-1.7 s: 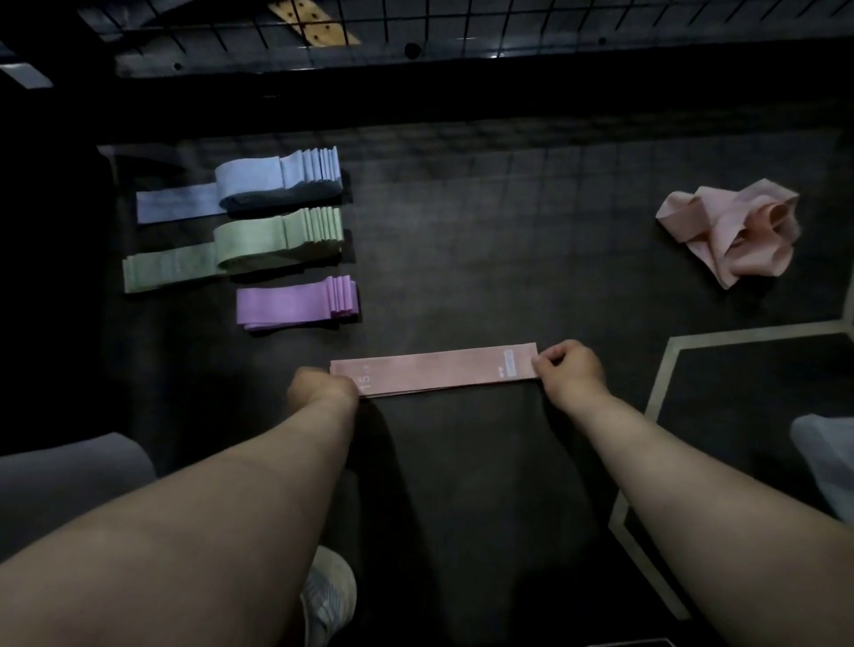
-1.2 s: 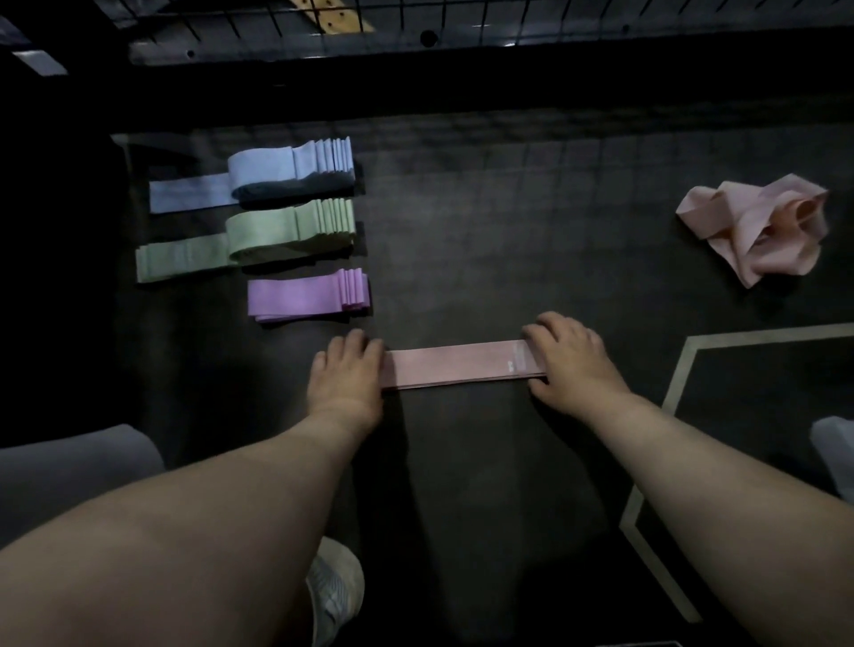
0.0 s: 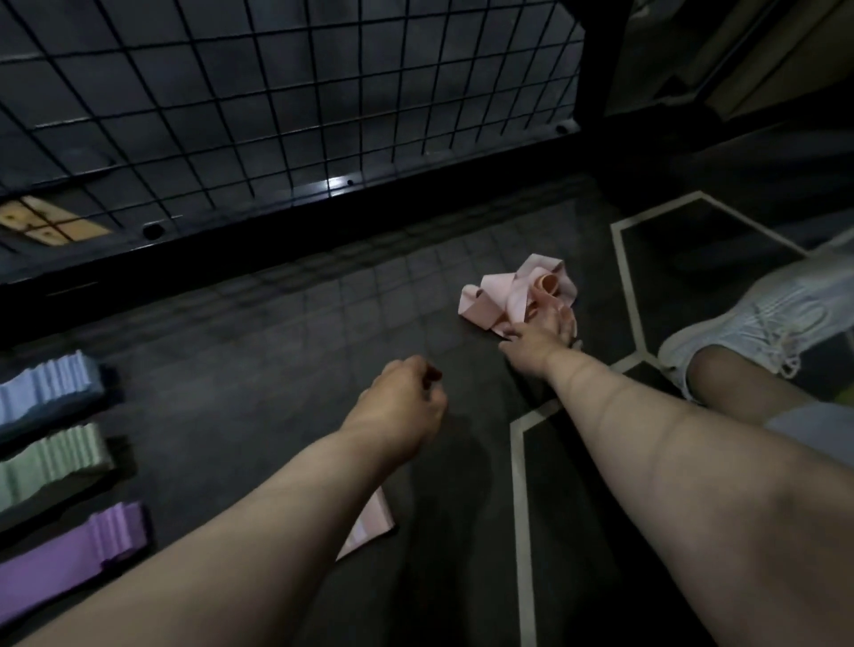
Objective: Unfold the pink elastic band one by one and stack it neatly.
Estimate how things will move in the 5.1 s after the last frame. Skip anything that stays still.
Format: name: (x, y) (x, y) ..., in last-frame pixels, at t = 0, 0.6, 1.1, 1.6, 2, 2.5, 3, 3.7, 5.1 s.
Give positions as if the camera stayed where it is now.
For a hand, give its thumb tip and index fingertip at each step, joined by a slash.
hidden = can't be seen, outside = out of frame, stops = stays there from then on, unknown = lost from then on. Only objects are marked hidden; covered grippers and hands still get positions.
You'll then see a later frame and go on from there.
pink elastic band: hidden hidden (129, 513) outside outside hidden hidden hidden hidden
pink elastic band: hidden hidden (314, 399) (263, 314) (334, 365) (376, 347) (414, 453) stops
left hand: (441, 381)/(438, 369) (353, 406)/(347, 372) (220, 403)/(225, 249) outside outside unknown
right hand: (501, 341)/(501, 324) (381, 366)/(380, 363) (204, 304)/(195, 273) outside (132, 273)/(147, 203) (286, 308)/(279, 239) outside/(127, 337) unknown

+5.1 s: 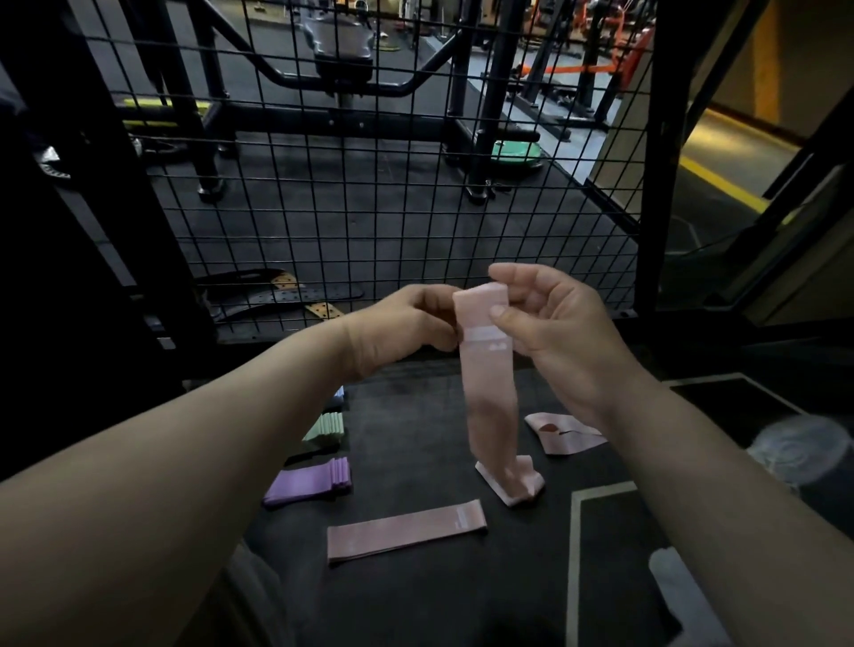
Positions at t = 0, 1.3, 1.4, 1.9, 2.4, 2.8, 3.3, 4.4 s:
pink elastic band: (490, 380) (489, 378) (482, 388) (467, 400) (424, 471) (421, 489) (407, 526) (410, 526)
left hand: (454, 349)/(484, 329) (461, 411)/(446, 417) (444, 416)/(425, 422) (361, 396)/(346, 398) (306, 445)/(293, 440) (335, 478)/(332, 470) (325, 538)/(317, 536) (354, 533)/(355, 519)
right hand: (493, 309)/(489, 272) (594, 300)/(593, 308) (583, 332)/(585, 338) (582, 392)/(577, 392) (533, 460)/(534, 462) (493, 480)/(494, 486) (481, 503)/(481, 506) (481, 516)/(461, 501)

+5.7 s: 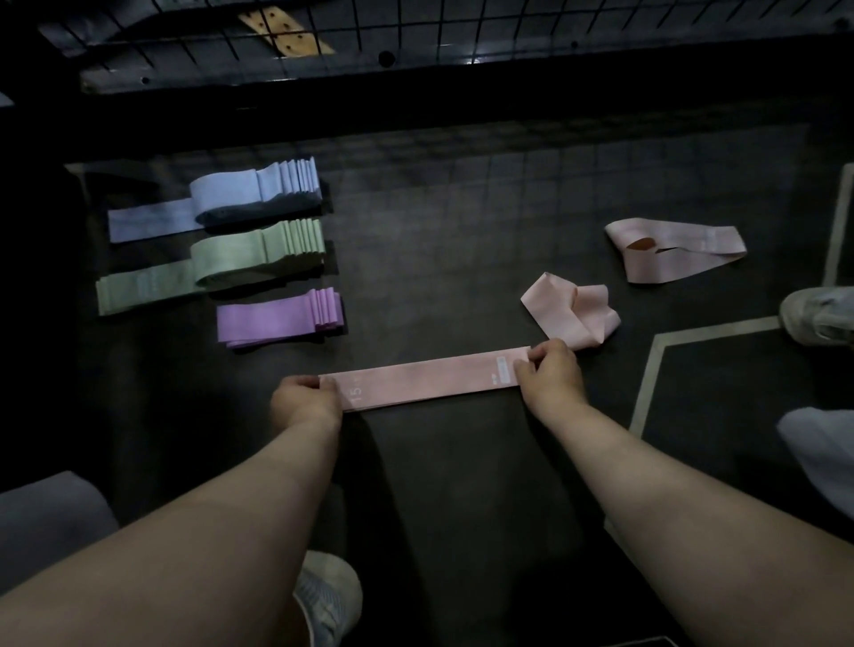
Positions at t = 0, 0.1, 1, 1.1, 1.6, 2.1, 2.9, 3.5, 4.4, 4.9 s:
pink elastic band: (427, 379) (428, 379) (423, 397) stops
pink elastic band: (570, 311) (570, 311) (572, 198) (575, 133) hidden hidden hidden hidden hidden hidden
left hand: (325, 378)/(319, 380) (327, 376)/(317, 379) (476, 234)/(460, 158) (508, 224)/(505, 48) unknown
right hand: (522, 358)/(531, 355) (527, 352)/(534, 352) (609, 110)/(661, 77) outside unknown

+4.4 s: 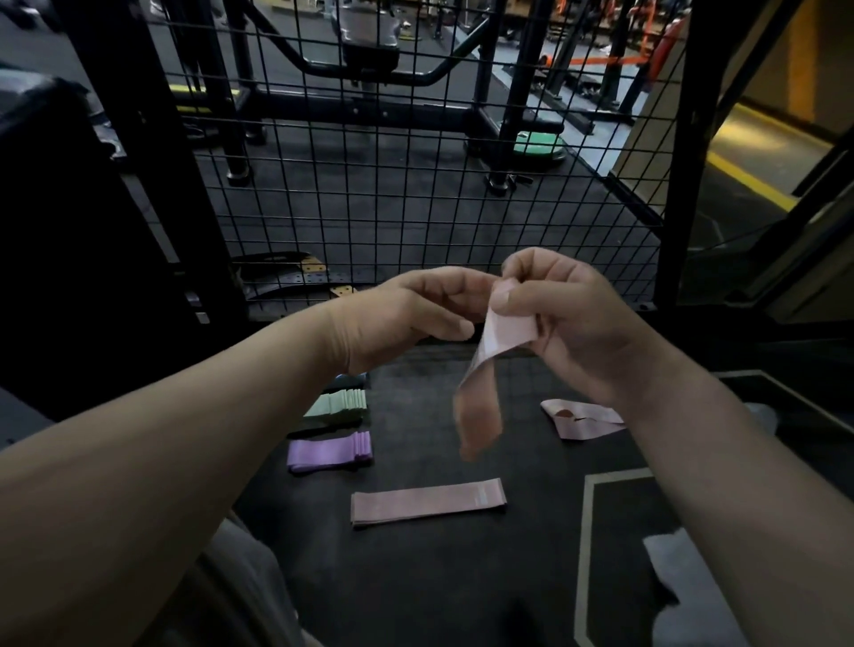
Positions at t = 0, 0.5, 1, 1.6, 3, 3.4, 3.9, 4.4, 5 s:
pink elastic band: (487, 367) (451, 340) (462, 354) (478, 337) (431, 490) (429, 499) stops
left hand: (463, 337)/(502, 303) (470, 309)/(477, 304) (481, 309)/(477, 312) (485, 355)/(492, 352) (344, 459)/(346, 467) (363, 494)/(350, 494) (381, 510)/(373, 477) (379, 497)/(356, 472) (364, 496)/(358, 498)
right hand: (493, 309)/(507, 285) (519, 265)/(502, 273) (496, 271)/(495, 264) (548, 235)/(534, 255) (500, 473)/(504, 486) (497, 480)/(499, 487) (486, 510)/(475, 465) (477, 499)/(495, 469) (492, 489)/(500, 488)

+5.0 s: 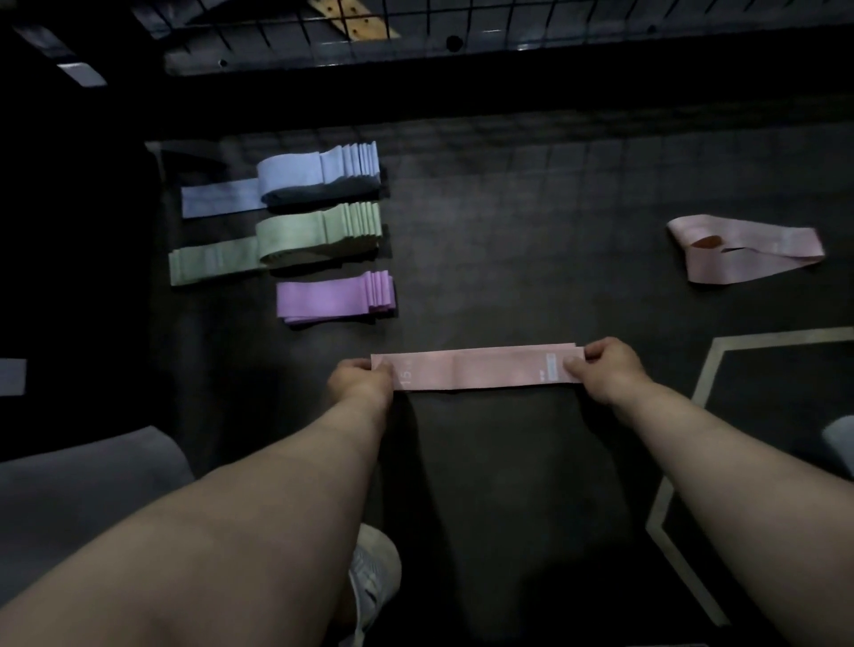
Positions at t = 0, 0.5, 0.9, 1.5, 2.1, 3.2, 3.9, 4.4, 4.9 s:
pink elastic band: (742, 248) (742, 248) (742, 248) (742, 248) (742, 248) (617, 121) outside (585, 139) (553, 227)
left hand: (385, 360)/(376, 363) (406, 380)/(407, 337) (402, 386)/(402, 347) (374, 368)/(365, 360) (505, 291)/(483, 272) (750, 113)/outside unknown
right hand: (568, 357)/(579, 354) (560, 383)/(544, 326) (562, 378)/(547, 332) (568, 355)/(581, 354) (646, 284)/(663, 260) unknown

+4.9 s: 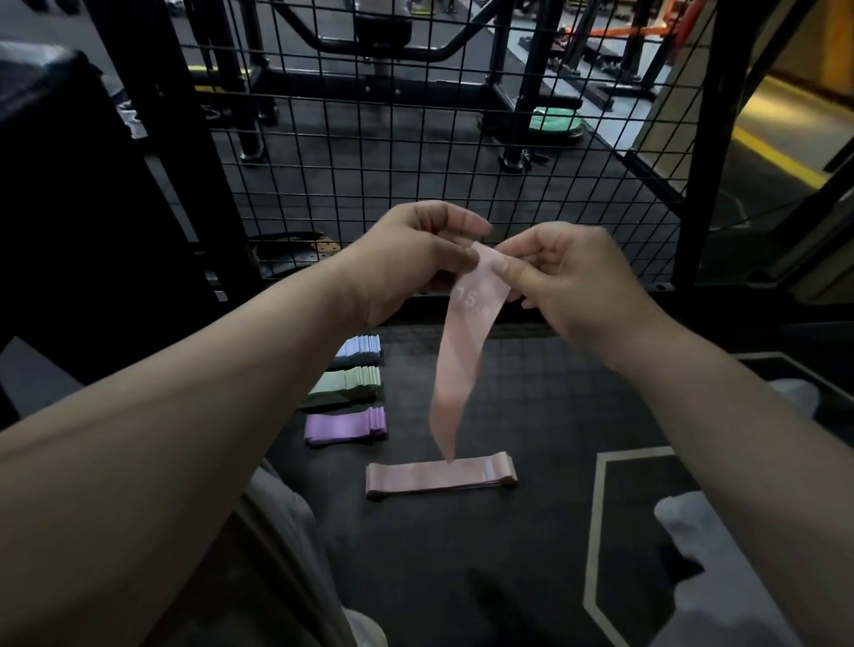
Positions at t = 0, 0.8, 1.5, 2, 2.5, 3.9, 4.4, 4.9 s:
pink elastic band: (463, 344) (528, 279) (538, 307) (489, 337) (473, 366) (458, 396) (441, 461) (442, 481)
left hand: (473, 264)/(486, 236) (486, 341)/(480, 335) (440, 283)/(428, 273) (469, 268)/(465, 261) (489, 318)/(483, 300) (382, 395)/(374, 398) (370, 457)/(364, 458) (376, 469)/(369, 463)
right hand: (493, 259)/(493, 259) (667, 186)/(658, 184) (651, 316)/(649, 309) (607, 355)/(602, 349) (488, 305)/(490, 290) (535, 389)/(527, 390) (507, 447)/(505, 447) (501, 463)/(504, 461)

